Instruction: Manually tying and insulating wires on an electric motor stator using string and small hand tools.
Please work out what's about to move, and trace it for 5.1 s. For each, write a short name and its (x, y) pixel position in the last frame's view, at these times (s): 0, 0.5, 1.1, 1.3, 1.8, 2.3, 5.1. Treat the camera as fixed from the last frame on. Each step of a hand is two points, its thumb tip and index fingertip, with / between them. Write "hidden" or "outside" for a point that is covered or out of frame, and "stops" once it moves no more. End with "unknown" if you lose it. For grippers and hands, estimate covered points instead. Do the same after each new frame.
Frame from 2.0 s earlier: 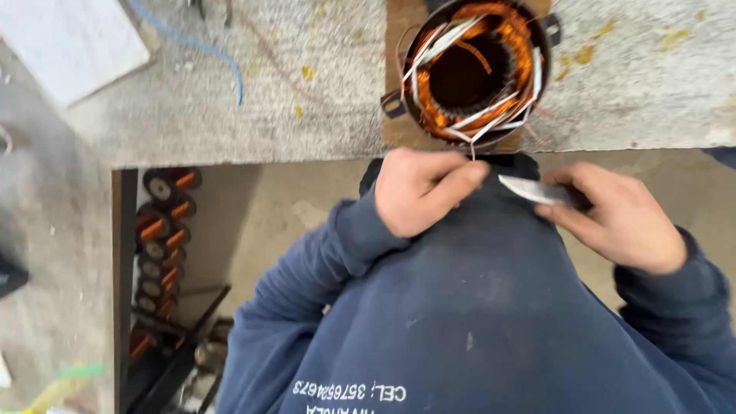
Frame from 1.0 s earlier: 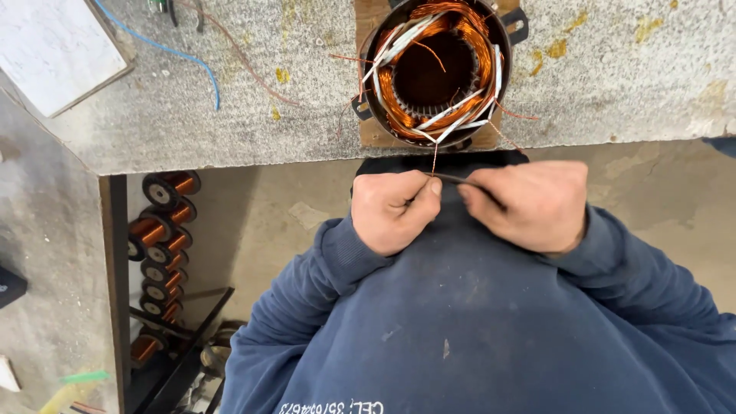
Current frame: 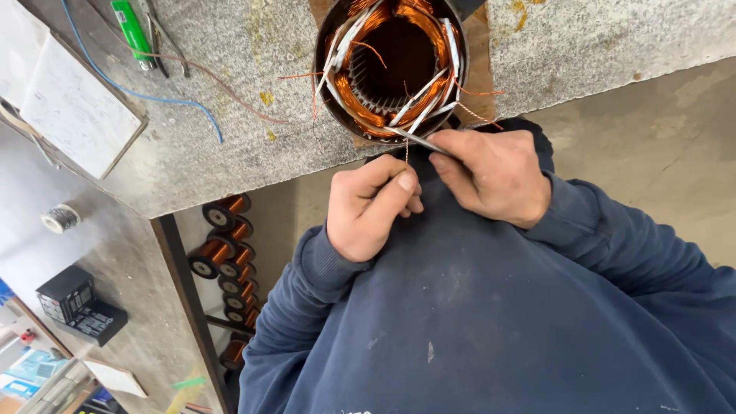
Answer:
small knife: (430, 145) (434, 170) (435, 173) (433, 178) (490, 181) (437, 148) (515, 236)
left hand: (406, 175)/(417, 188) (408, 180)/(417, 192) (407, 184)/(417, 195) (407, 188)/(417, 198) (386, 181)/(398, 193) (410, 164)/(414, 175) unknown
right hand: (434, 159)/(439, 139) (446, 180)/(445, 168) (455, 186)/(447, 166) (451, 184)/(447, 167) (477, 196)/(479, 167) (448, 162)/(448, 150) (539, 250)/(535, 226)

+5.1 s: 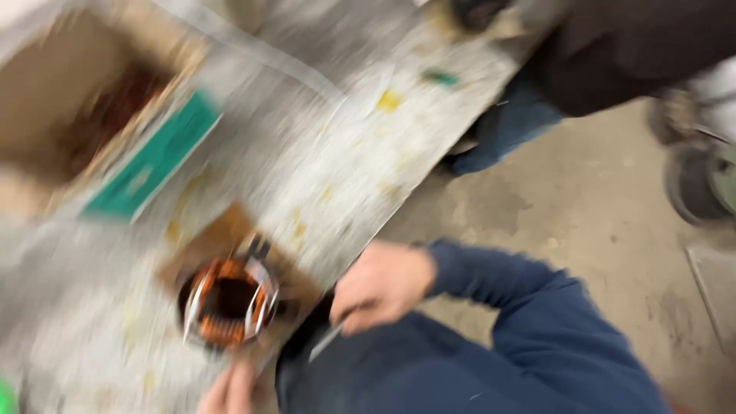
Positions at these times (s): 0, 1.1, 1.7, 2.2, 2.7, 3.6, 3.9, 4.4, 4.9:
small knife: (331, 336) hidden hidden hidden (316, 233) (243, 314) (245, 314) (275, 312) (255, 329)
right hand: (346, 334)/(339, 324) (208, 334)/(201, 330) (227, 331)/(218, 321) (234, 319)/(219, 311) (324, 225)/(314, 218) (255, 297)/(249, 300) (258, 297)/(254, 299) (296, 302)/(279, 304) (267, 345)/(254, 314)

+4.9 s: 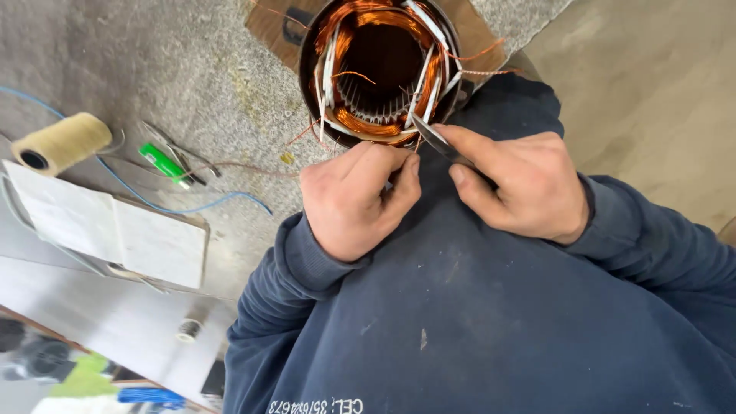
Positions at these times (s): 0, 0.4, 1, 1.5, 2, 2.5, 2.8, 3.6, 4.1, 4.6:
small knife: (442, 144) (443, 147) (445, 145) (445, 158) (449, 142) (448, 151) (441, 152) (453, 163) (446, 131) (450, 151)
left hand: (418, 160)/(406, 159) (421, 166)/(408, 168) (419, 162)/(410, 171) (418, 166)/(412, 170) (420, 165)/(414, 170) (419, 166)/(414, 168) (421, 170)/(416, 171) (420, 174)/(411, 175) (426, 166)/(422, 168) (425, 168)/(422, 173)
right hand: (457, 165)/(443, 121) (460, 170)/(449, 137) (465, 162)/(455, 132) (457, 173)/(460, 146) (462, 158)/(465, 134) (462, 178)/(458, 153) (463, 162)/(461, 141) (475, 182)/(464, 157) (466, 144)/(450, 124) (469, 156)/(463, 136)

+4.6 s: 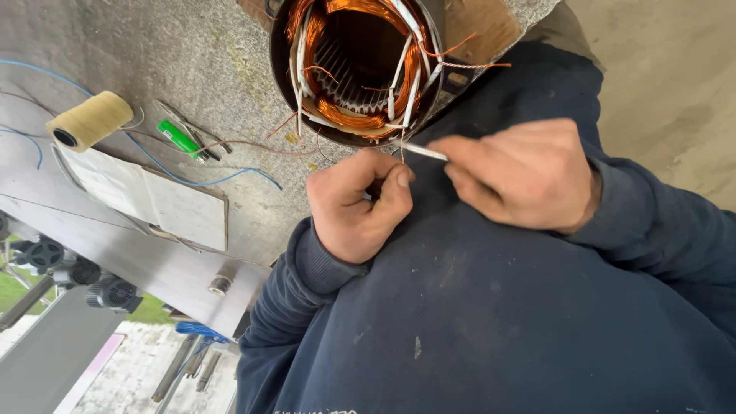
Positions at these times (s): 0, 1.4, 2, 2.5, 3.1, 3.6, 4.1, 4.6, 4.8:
small knife: (432, 153) (439, 149) (434, 158) (458, 152) (458, 120) (389, 148) (402, 150) (395, 150) (405, 155)
left hand: (404, 171)/(401, 176) (388, 151)/(389, 133) (380, 150)/(387, 133) (371, 160)/(375, 143) (382, 154)/(373, 153) (427, 164)/(407, 165) (424, 164)/(414, 180) (433, 162)/(422, 180) (441, 163)/(428, 179)
right hand: (454, 158)/(446, 137) (453, 165)/(451, 123) (443, 174)/(451, 128) (467, 178)/(472, 127) (470, 125)/(475, 108) (436, 113)/(408, 116) (432, 115)/(425, 116) (425, 131)/(440, 132) (437, 154)/(452, 138)

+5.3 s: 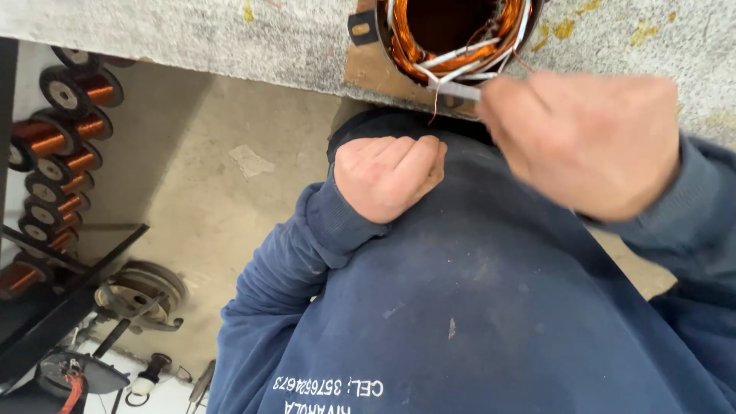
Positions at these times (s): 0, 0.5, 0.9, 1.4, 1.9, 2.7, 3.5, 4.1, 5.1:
small knife: (467, 92) (474, 202) (446, 184) (478, 120) (505, 95) (559, 70) (539, 89) (540, 98) (422, 126)
left hand: (439, 148)/(427, 154) (413, 119)/(411, 139) (413, 132)/(420, 159) outside (383, 79)/(387, 73) (406, 151)/(415, 140) (429, 156)/(437, 127) (397, 149)/(403, 129) (380, 94)/(383, 119)
right hand: (480, 125)/(513, 133) (466, 215)/(479, 197) (423, 186)/(438, 181) (453, 116)/(453, 103) (515, 73)/(509, 71) (531, 62)/(535, 54) (511, 81)/(512, 79) (510, 92)/(510, 87) (420, 137)/(428, 129)

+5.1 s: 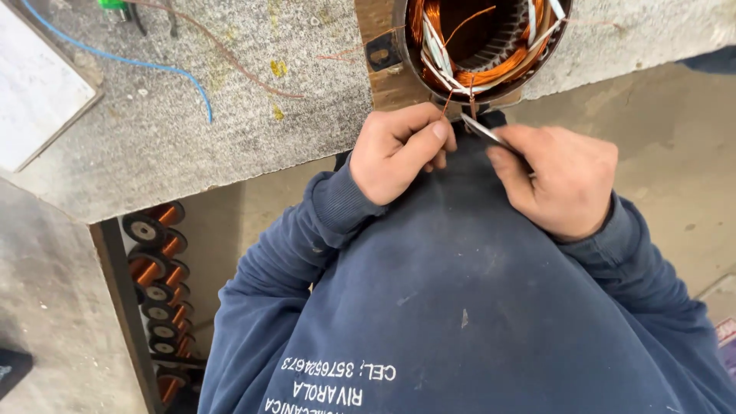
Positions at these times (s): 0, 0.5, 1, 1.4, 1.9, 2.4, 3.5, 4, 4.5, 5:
small knife: (492, 136) (468, 109) (470, 92) (461, 111) (470, 103) (472, 97) (459, 122) (462, 126) (490, 165) (462, 111)
left hand: (442, 128)/(452, 147) (440, 129)/(424, 143) (442, 136)/(431, 139) (441, 134)/(415, 144) (445, 136)/(414, 147) (444, 136)/(414, 147) (442, 136)/(411, 147) (440, 139)/(418, 147) (428, 145)/(424, 151) (445, 120)/(416, 124)
right hand: (494, 147)/(502, 137) (473, 122)/(490, 116) (476, 108)/(493, 100) (470, 128)/(491, 122) (484, 126)/(510, 123) (485, 121)/(510, 117) (476, 134)/(495, 129) (476, 137)/(498, 131) (489, 176)/(497, 160) (461, 126)/(478, 122)

